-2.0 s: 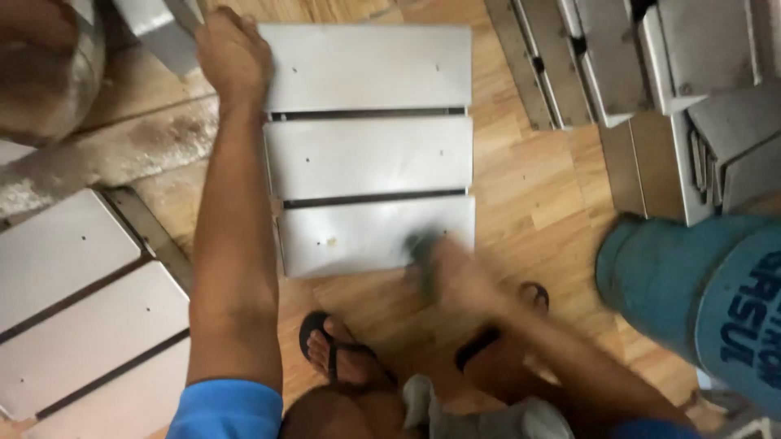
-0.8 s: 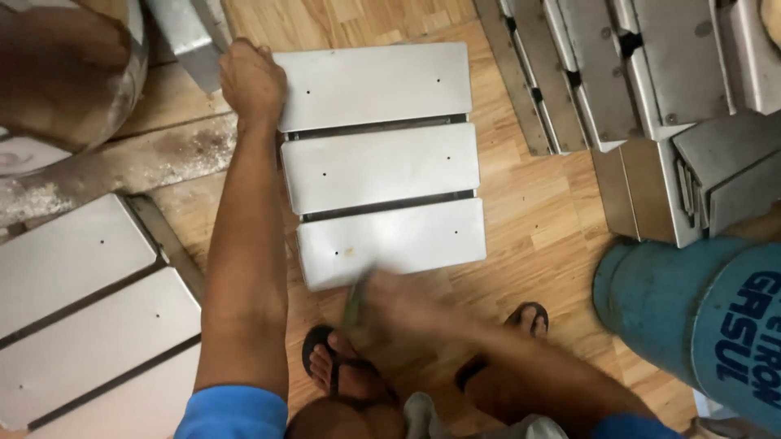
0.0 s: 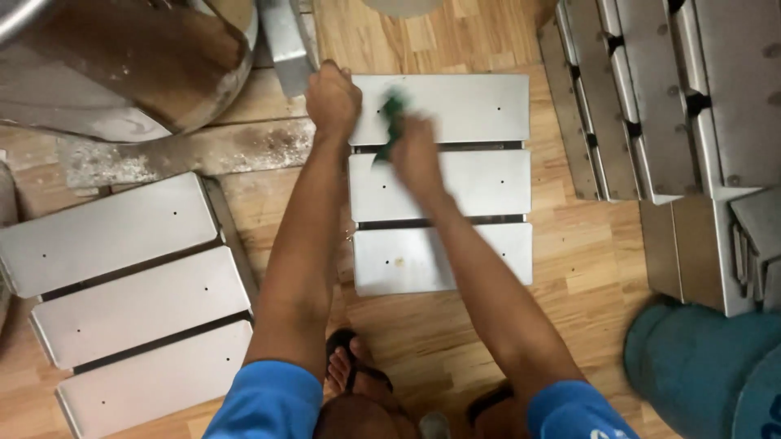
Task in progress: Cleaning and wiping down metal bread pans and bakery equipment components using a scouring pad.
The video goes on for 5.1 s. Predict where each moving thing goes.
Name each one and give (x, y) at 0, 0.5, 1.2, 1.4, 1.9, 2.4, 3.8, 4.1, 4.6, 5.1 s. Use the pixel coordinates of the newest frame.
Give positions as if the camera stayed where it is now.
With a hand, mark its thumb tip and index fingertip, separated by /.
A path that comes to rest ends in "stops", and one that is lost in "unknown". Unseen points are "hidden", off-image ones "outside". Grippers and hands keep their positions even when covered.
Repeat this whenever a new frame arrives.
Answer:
green scouring pad: (392, 119) (449, 65) (366, 83) (451, 80) (461, 91) (509, 101) (364, 248) (376, 236) (528, 246) (481, 284)
triple metal bread pan: (439, 184) (435, 182) (439, 181) (437, 182) (437, 184) (438, 185) (440, 182) (441, 178) (434, 185) (417, 193)
sliding metal lid with yellow spot: (439, 257) (434, 254) (431, 255) (439, 254) (442, 256) (444, 254) (452, 256) (456, 253) (443, 253) (414, 254)
sliding metal lid: (449, 184) (431, 182) (429, 183) (435, 183) (435, 185) (438, 185) (442, 184) (442, 179) (434, 185) (418, 193)
sliding metal lid: (445, 107) (427, 107) (447, 109) (432, 109) (432, 111) (433, 111) (438, 108) (438, 104) (426, 109) (420, 126)
left hand: (344, 71)/(339, 78) (343, 67)/(338, 73) (341, 68)/(344, 79) (342, 68)/(344, 79) (343, 73)/(345, 82) (335, 70)/(337, 78) (335, 73)/(336, 79) (337, 70)/(336, 78) (331, 158)/(326, 149) (317, 234)/(308, 215)
right hand: (405, 160)/(399, 143) (452, 77)/(461, 57) (385, 85)/(379, 72) (456, 82)/(452, 73) (467, 106)/(460, 97) (520, 114)/(521, 93) (381, 252)/(382, 261) (395, 253)/(382, 225) (526, 217)/(539, 221) (475, 258)/(488, 263)

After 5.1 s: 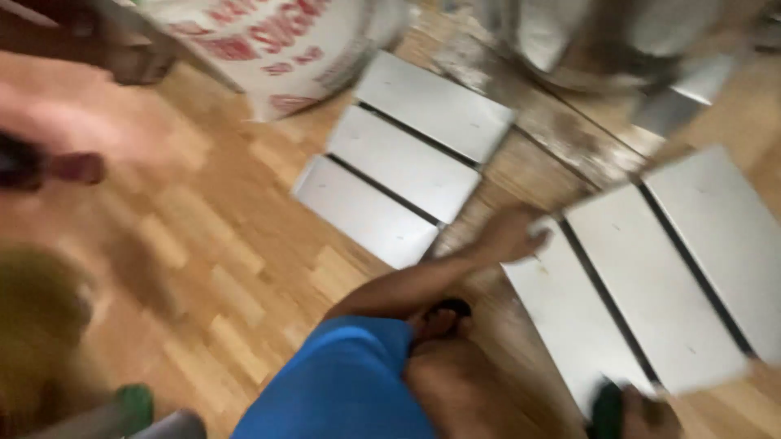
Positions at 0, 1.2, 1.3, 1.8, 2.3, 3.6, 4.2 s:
green scouring pad: (607, 409) outside outside outside outside outside outside
triple metal bread pan: (653, 287) (631, 278) (630, 279) (631, 278) (626, 277) (637, 278) (627, 290)
sliding metal lid with yellow spot: (580, 323) outside outside (558, 430) stops
sliding metal lid: (655, 288) (645, 278) (645, 278) (643, 282) (700, 420) (722, 430) outside
sliding metal lid: (726, 244) outside stops
left hand: (547, 232)/(551, 213) (619, 397)/(612, 382) (617, 404)/(611, 385) (590, 256)/(607, 212) (644, 377)/(654, 351) (555, 253)/(560, 215) (540, 208)/(547, 205)
right hand: (628, 385)/(632, 402) outside outside outside outside (755, 375)/(759, 375) (687, 397)/(693, 399)

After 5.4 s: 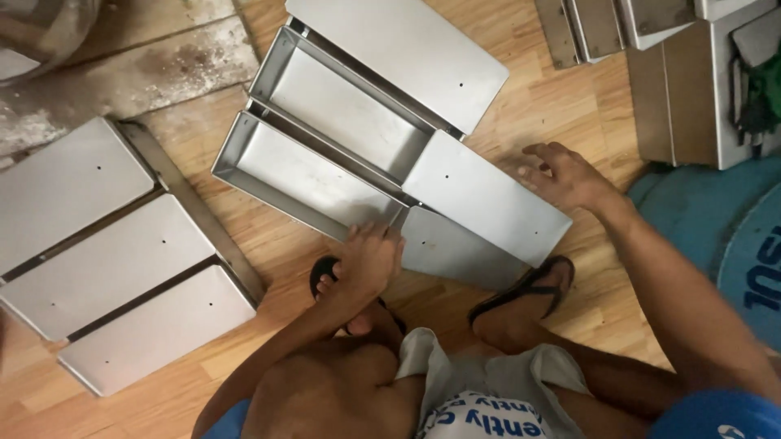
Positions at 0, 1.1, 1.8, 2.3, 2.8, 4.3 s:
triple metal bread pan: (354, 112) (354, 107) (343, 106) (343, 106) (343, 106) (339, 100)
pale yellow greasing lump: hidden hidden outside (433, 4) (198, 115) hidden
left hand: (404, 239)/(396, 232) (384, 217)/(371, 220) (396, 126)/(386, 68) (218, 177)/(234, 187) (92, 256)/(41, 225) (201, 160)/(205, 158)
right hand: (521, 172)/(524, 152) (670, 73)/(680, 119) outside (320, 85)/(319, 93) (192, 118)/(182, 105) (371, 226)/(368, 221)

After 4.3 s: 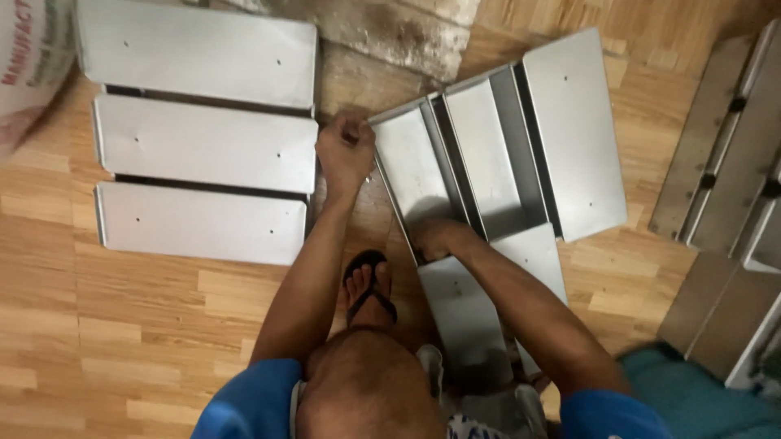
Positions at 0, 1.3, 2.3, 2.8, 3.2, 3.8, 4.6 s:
triple metal bread pan: (494, 152) (495, 155) (509, 157) (519, 161) (519, 163) (524, 163) (513, 162)
pale yellow greasing lump: hidden hidden (462, 102) (470, 119) (462, 105) hidden hidden
left hand: (363, 124)/(365, 124) (364, 124)/(365, 125) (407, 110)/(404, 111) (416, 115)/(407, 114) (422, 107)/(411, 114) stops
right hand: (427, 257)/(424, 249) (431, 232)/(429, 233) (459, 115)/(471, 86) (469, 137)/(467, 135) (458, 122)/(448, 116) (470, 163)/(469, 151) (493, 234)/(496, 230)

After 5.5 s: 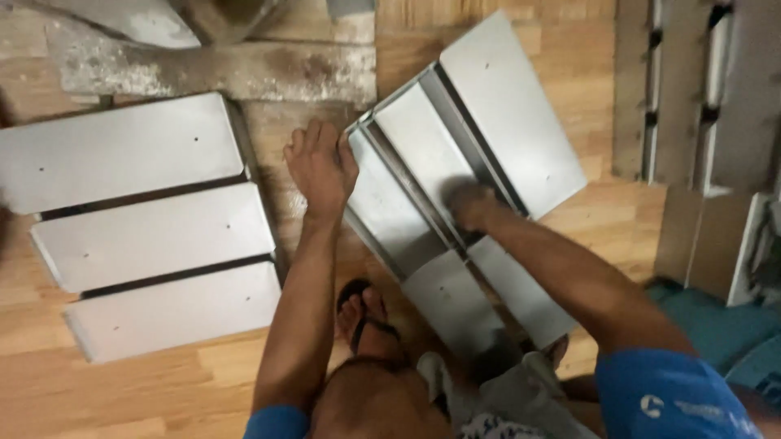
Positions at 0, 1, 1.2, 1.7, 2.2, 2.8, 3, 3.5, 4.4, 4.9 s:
triple metal bread pan: (449, 156) (449, 160) (451, 160) (449, 162) (448, 166) (468, 169) stops
sliding metal lid: (512, 115) (512, 115) (512, 115) (512, 115) (512, 115) (548, 167) (591, 238) (596, 242) stops
pale yellow greasing lump: hidden (336, 142) (369, 154) (399, 175) (432, 198) (674, 255) (690, 259) (697, 220) (477, 94) (464, 69)
left hand: (343, 136)/(339, 148) (301, 147)/(304, 132) (301, 144)/(302, 130) (304, 146)/(310, 134) (322, 150)/(320, 150) (528, 154)/(509, 105) (572, 240)/(552, 193) (555, 222)/(575, 178) (482, 117)/(467, 48) (484, 114)/(477, 44)
right hand: (455, 198)/(459, 199) (337, 171)/(330, 171) (364, 163)/(373, 166) (343, 163)/(343, 161) (441, 208)/(442, 193) (690, 263)/(701, 280) (705, 270)/(718, 279) (715, 226)/(733, 212) (475, 100)/(479, 100) (469, 88)/(466, 87)

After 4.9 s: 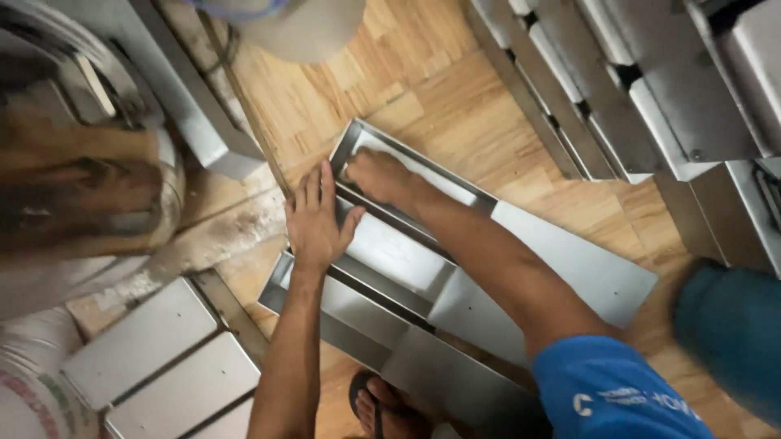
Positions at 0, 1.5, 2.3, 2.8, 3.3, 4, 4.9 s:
sliding metal lid with yellow spot: (458, 385) (458, 385) (458, 385) (458, 385) (458, 385) (424, 353) (339, 313)
sliding metal lid: (488, 323) (488, 323) (488, 323) (488, 323) (488, 323) (488, 323) (505, 324)
sliding metal lid: (580, 266) (580, 266) (580, 266) (580, 266) (580, 266) (580, 266) (467, 206)
pale yellow greasing lump: (350, 169) hidden hidden hidden (439, 224) (652, 340) hidden
left hand: (364, 209)/(327, 162) (365, 205)/(320, 162) (366, 201)/(322, 162) (364, 202)/(321, 162) (361, 211)/(323, 168) (345, 309)/(341, 304) (444, 281)/(430, 256)
right hand: (362, 181)/(360, 182) (385, 176)/(383, 173) (414, 193)/(420, 194) (483, 224)/(475, 217) (459, 228)/(440, 221) (658, 321)/(668, 305) (553, 288)/(557, 272)

